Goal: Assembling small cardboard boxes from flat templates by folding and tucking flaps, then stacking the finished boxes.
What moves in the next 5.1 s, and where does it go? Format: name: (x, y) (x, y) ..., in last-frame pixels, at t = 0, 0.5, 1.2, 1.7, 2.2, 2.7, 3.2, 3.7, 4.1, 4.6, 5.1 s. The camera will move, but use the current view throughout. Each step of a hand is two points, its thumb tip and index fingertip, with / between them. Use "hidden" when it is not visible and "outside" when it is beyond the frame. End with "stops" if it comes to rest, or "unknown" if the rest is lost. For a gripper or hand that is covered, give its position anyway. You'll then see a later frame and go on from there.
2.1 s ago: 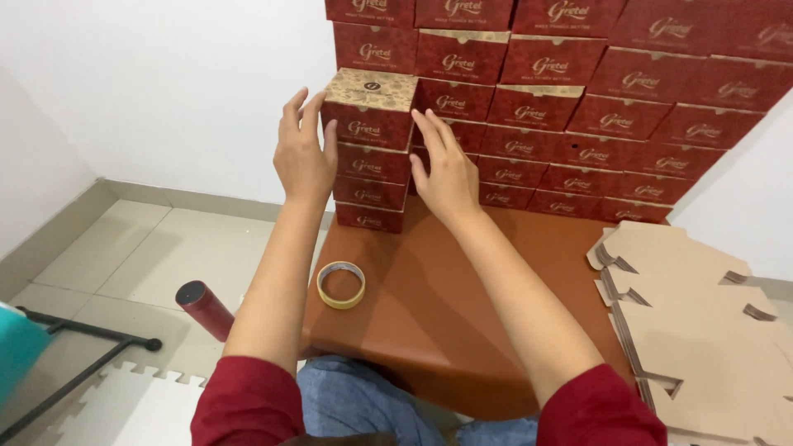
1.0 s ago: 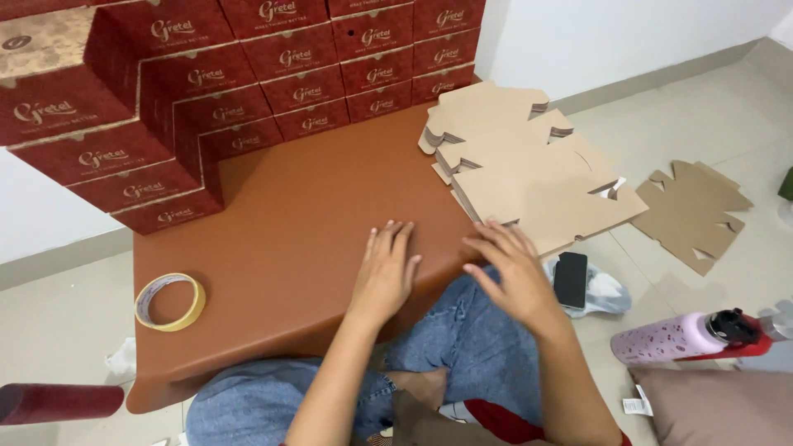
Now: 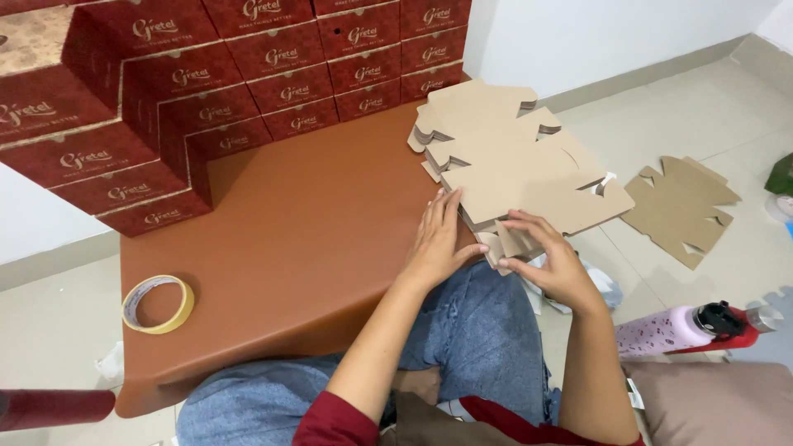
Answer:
red and tan cardboard box template: (518, 164) (512, 155) (320, 235) (321, 217) (325, 214) (324, 215) (330, 259) (331, 242) (335, 238) (324, 239) (316, 248)
left hand: (490, 252)/(459, 189) (488, 253)/(448, 181) (276, 337)/(280, 328) (272, 281)/(265, 263) (247, 288)/(239, 244) (292, 281)/(271, 252) (260, 363)/(278, 329) (263, 286)/(238, 259) (253, 283)/(246, 262) (304, 317)/(285, 272) (287, 254)/(263, 236)
right hand: (499, 268)/(502, 226) (531, 216)/(524, 203) (329, 317)/(325, 305) (368, 240)/(364, 227) (299, 295)/(298, 251) (349, 268)/(343, 236) (431, 300)/(394, 279) (387, 248)/(404, 196) (295, 271)/(295, 234) (349, 241)/(346, 208) (338, 319)/(338, 283)

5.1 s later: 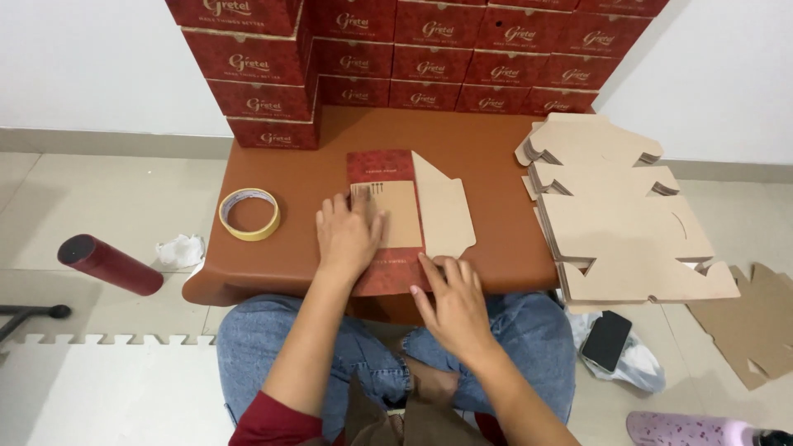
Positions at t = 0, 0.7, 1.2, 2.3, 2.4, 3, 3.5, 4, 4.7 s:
red and tan cardboard box template: (403, 221) (403, 219) (405, 223) (390, 231) (395, 230) (398, 232) (397, 224) (409, 173) (412, 200)
left hand: (381, 215)/(364, 192) (400, 220)/(382, 194) (406, 227)/(405, 205) (374, 278)/(373, 242) (371, 273)/(369, 246) (375, 269)/(371, 248) (379, 279)/(381, 256) (435, 265)/(447, 236) (375, 275)/(380, 277)
right hand: (413, 289)/(421, 257) (441, 219)/(454, 197) (449, 272)/(457, 242) (428, 274)/(430, 229) (420, 279)/(430, 243) (389, 199)/(420, 175) (477, 234)/(479, 231) (471, 150)/(487, 120) (483, 274)/(477, 273)

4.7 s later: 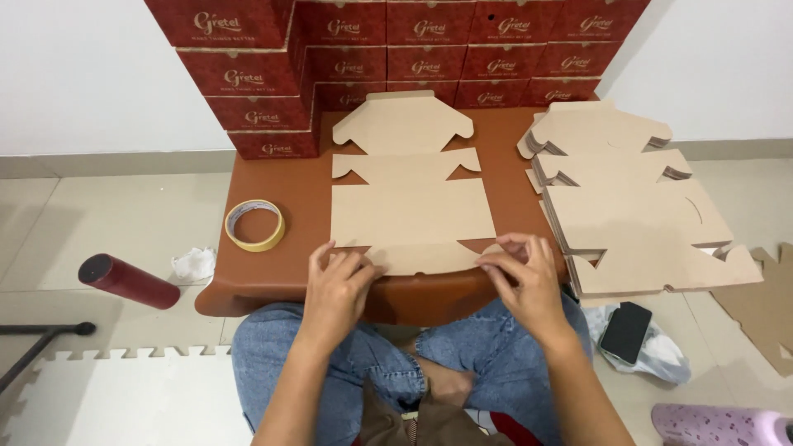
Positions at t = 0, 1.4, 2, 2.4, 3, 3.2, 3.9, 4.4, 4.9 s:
red and tan cardboard box template: (409, 196) (404, 191) (396, 188) stops
left hand: (375, 273)/(381, 274) (444, 256)/(429, 209) (444, 256)/(427, 202) (444, 256)/(428, 221) (445, 256)/(428, 224) (445, 256)/(429, 224) (373, 284)/(352, 248) (394, 267)/(395, 253) (393, 258)/(370, 244)
right hand: (485, 266)/(480, 265) (448, 256)/(469, 239) (455, 256)/(446, 231) (446, 201)/(432, 185) (442, 195)/(432, 168) (444, 183)/(430, 160) (445, 221)/(441, 195) stops

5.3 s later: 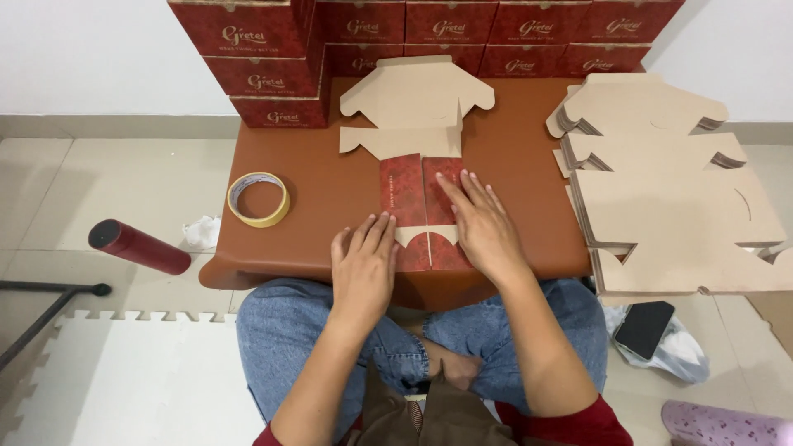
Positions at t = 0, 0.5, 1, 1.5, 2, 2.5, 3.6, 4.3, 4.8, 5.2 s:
red and tan cardboard box template: (416, 167) (416, 166) (417, 165) (419, 165) (419, 164) (423, 164) (437, 199) stops
left hand: (397, 244)/(396, 218) (400, 190)/(403, 167) (399, 190)/(399, 149) (396, 155)/(387, 141) (397, 147)/(386, 120) (415, 130)/(398, 99) (414, 197)/(363, 174) (442, 265)/(440, 244) (474, 237)/(476, 225) (472, 239)/(478, 231)
right hand: (458, 208)/(441, 177) (464, 212)/(431, 193) (463, 212)/(432, 194) (463, 211)/(432, 194) (460, 210)/(431, 192) (449, 211)/(433, 190) (503, 302)/(504, 294) (551, 258)/(555, 264) (539, 257)/(542, 259) (519, 254)/(531, 245)

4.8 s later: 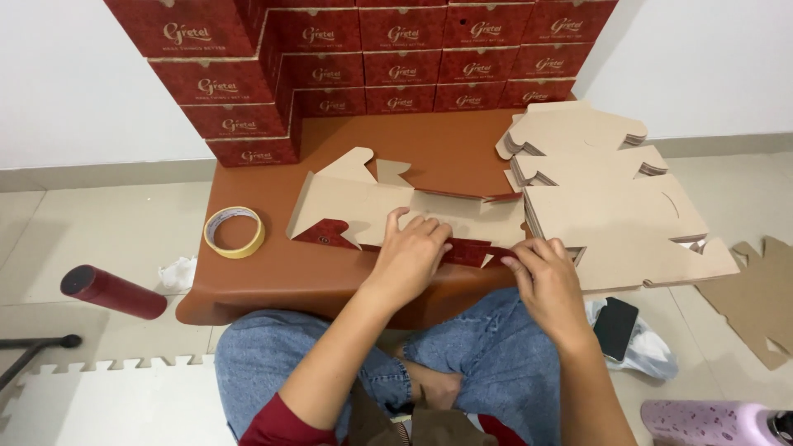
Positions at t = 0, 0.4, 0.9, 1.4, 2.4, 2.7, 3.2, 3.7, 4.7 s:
red and tan cardboard box template: (409, 213) (409, 213) (401, 211) (414, 212) (397, 228) (394, 225) (394, 222) (396, 215) (407, 214)
left hand: (446, 246)/(447, 234) (443, 247)/(449, 240) (455, 251)/(453, 246) (430, 263)/(435, 265) (377, 307)/(377, 303) (369, 301)/(370, 296) (358, 304)/(360, 304) (360, 287)/(360, 278) (375, 268)/(376, 257)
right hand: (504, 259)/(508, 262) (486, 257)/(495, 248) (476, 256)/(471, 256) (534, 250)/(517, 247) (426, 313)/(422, 261) (422, 315)/(414, 285) (409, 275)/(414, 272) (402, 269)/(398, 270) (458, 246)/(446, 244)

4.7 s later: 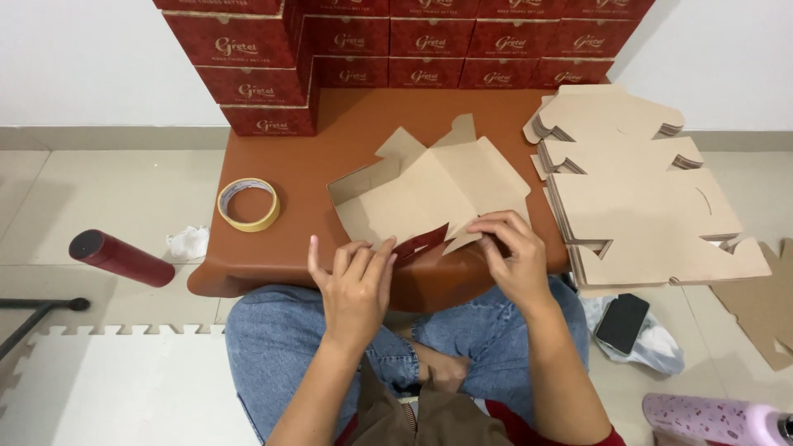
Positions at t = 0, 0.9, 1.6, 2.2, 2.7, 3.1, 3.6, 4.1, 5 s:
red and tan cardboard box template: (428, 198) (413, 198) (436, 200) (433, 198) (431, 206) (432, 200) (431, 192) (415, 197) (422, 229)
left hand: (392, 253)/(394, 241) (383, 251)/(374, 220) (388, 248)/(409, 229) (415, 237)/(416, 239) (421, 276)/(422, 267) (391, 247)/(387, 239) (387, 117)/(365, 95) (366, 171)/(353, 148) (362, 231)/(371, 191)
right hand: (478, 234)/(467, 231) (479, 218)/(456, 209) (444, 258)/(438, 247) (440, 258)/(434, 248) (492, 253)/(490, 235) (480, 247)/(476, 241) (503, 131)/(508, 110) (497, 185)/(501, 162) (493, 233)/(477, 197)

